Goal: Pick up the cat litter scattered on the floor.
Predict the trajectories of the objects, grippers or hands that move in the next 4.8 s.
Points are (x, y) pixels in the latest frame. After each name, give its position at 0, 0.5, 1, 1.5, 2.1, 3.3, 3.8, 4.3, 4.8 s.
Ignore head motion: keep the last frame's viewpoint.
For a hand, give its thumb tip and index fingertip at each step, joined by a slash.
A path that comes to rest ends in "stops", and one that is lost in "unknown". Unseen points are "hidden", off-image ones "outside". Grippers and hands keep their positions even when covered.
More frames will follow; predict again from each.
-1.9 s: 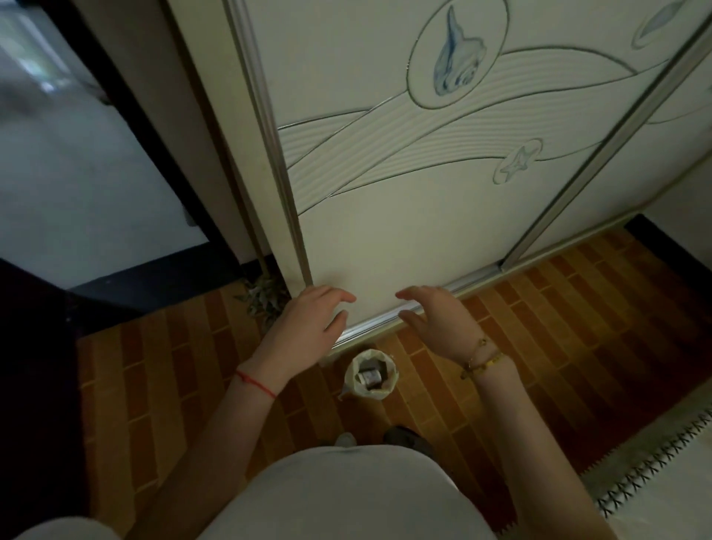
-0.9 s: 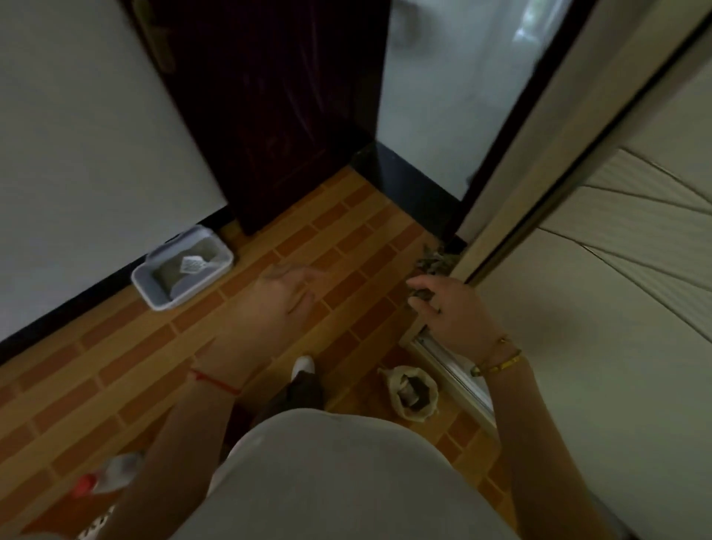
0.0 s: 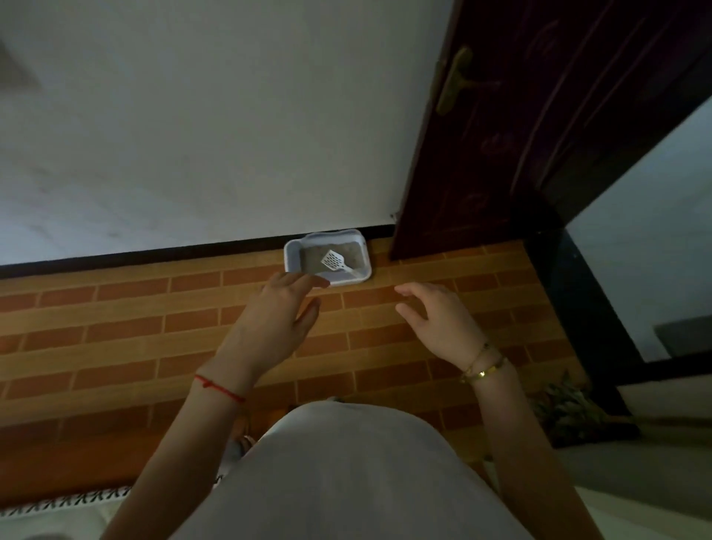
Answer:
left hand: (318, 301)/(326, 283) (231, 258)/(237, 243) (195, 179)/(197, 170) (173, 164)/(176, 158) (207, 216)/(210, 213) (243, 263)/(249, 260) (241, 277)/(245, 273) (243, 282)/(249, 275) (242, 284)/(248, 277)
right hand: (398, 302)/(394, 283) (313, 241)/(309, 230) (258, 160)/(257, 159) (238, 143)/(237, 143) (254, 205)/(255, 205) (272, 272)/(276, 268) (269, 269)/(271, 271) (259, 266)/(263, 267) (263, 276)/(258, 274)

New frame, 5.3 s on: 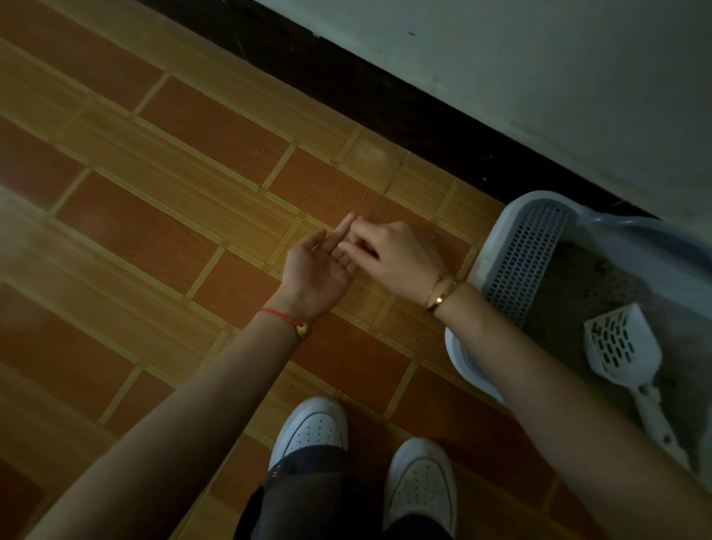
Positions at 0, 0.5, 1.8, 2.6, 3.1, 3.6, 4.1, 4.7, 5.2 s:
small cat litter granules: (343, 244) (342, 274) (336, 275) (334, 280) (335, 279) (335, 280) (330, 281) (322, 282) (326, 277)
left hand: (328, 235)/(360, 224) (339, 247)/(369, 234) (332, 248)/(361, 235) (334, 252)/(361, 240) (335, 253)/(361, 239) (334, 254)/(360, 241) (330, 255)/(355, 242) (324, 258)/(349, 247) (326, 258)/(353, 249)
right hand: (347, 238)/(353, 247) (406, 337)/(423, 313) (397, 318)/(405, 316) (399, 340)/(413, 315) (408, 329)/(405, 324) (408, 325)/(405, 325) (382, 236)/(388, 241) (379, 237)/(375, 232) (353, 301)/(363, 302)

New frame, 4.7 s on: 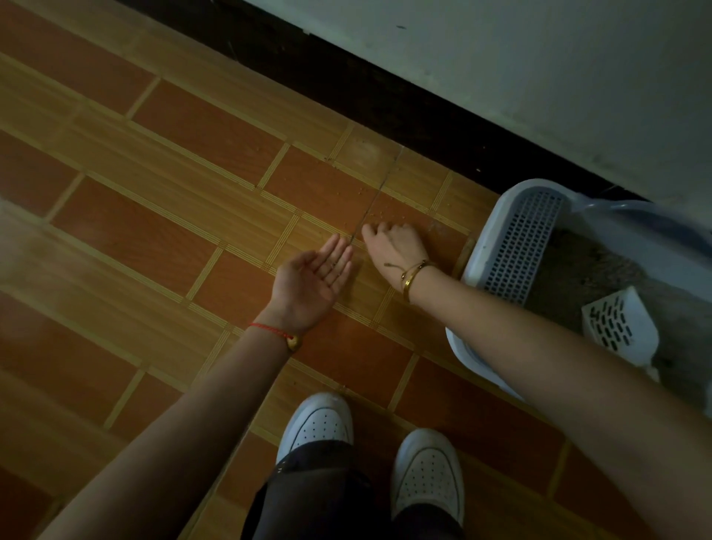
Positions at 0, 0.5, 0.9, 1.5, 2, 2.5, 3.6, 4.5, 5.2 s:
left hand: (323, 254)/(347, 242) (324, 254)/(351, 244) (320, 257)/(344, 245) (320, 258)/(347, 246) (324, 256)/(349, 244) (326, 257)/(352, 245) (332, 259)/(359, 249) stops
right hand: (376, 232)/(372, 226) (353, 297)/(363, 297) (370, 220)/(384, 200) (357, 228)/(362, 226) (405, 215)/(426, 209) (413, 230)/(413, 212) (413, 252)/(435, 242) (369, 247)/(368, 249) (424, 231)/(413, 222)

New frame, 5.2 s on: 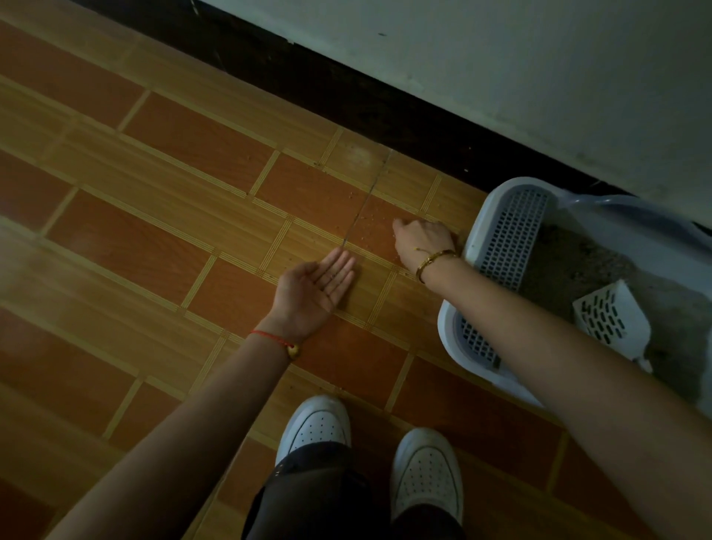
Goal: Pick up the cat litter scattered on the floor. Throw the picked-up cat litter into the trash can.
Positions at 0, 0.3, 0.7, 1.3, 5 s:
right hand: (414, 231)/(404, 224) (365, 246)/(370, 256) (410, 278)/(426, 273) (420, 301)/(418, 298) unknown

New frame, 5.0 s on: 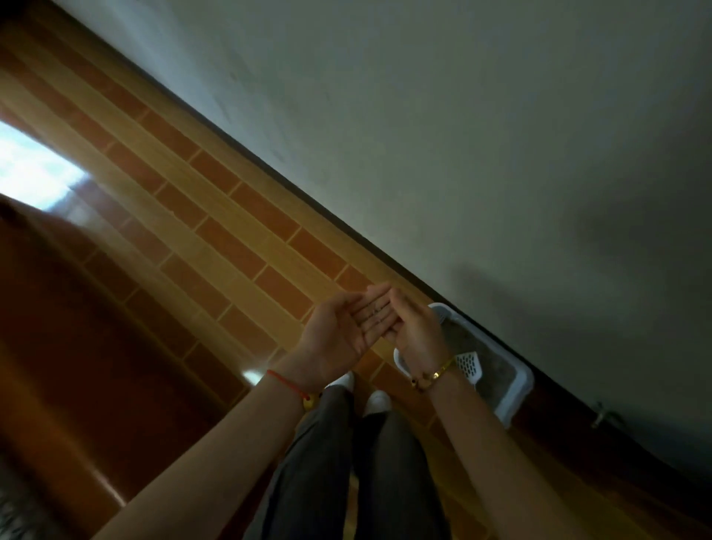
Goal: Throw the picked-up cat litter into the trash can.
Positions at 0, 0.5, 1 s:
right hand: (385, 292)/(379, 296) (275, 334)/(264, 306) outside

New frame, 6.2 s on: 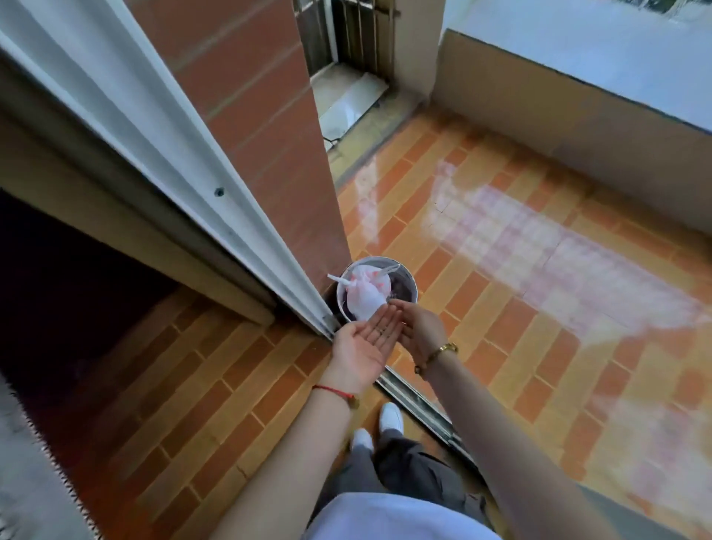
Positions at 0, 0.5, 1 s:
small cat litter granules: (376, 336) (383, 289) hidden
left hand: (372, 327)/(394, 313) (382, 278)/(392, 281) (387, 267)/(388, 274)
right hand: (392, 304)/(386, 303) (398, 278)/(393, 276) (404, 282)/(402, 275)

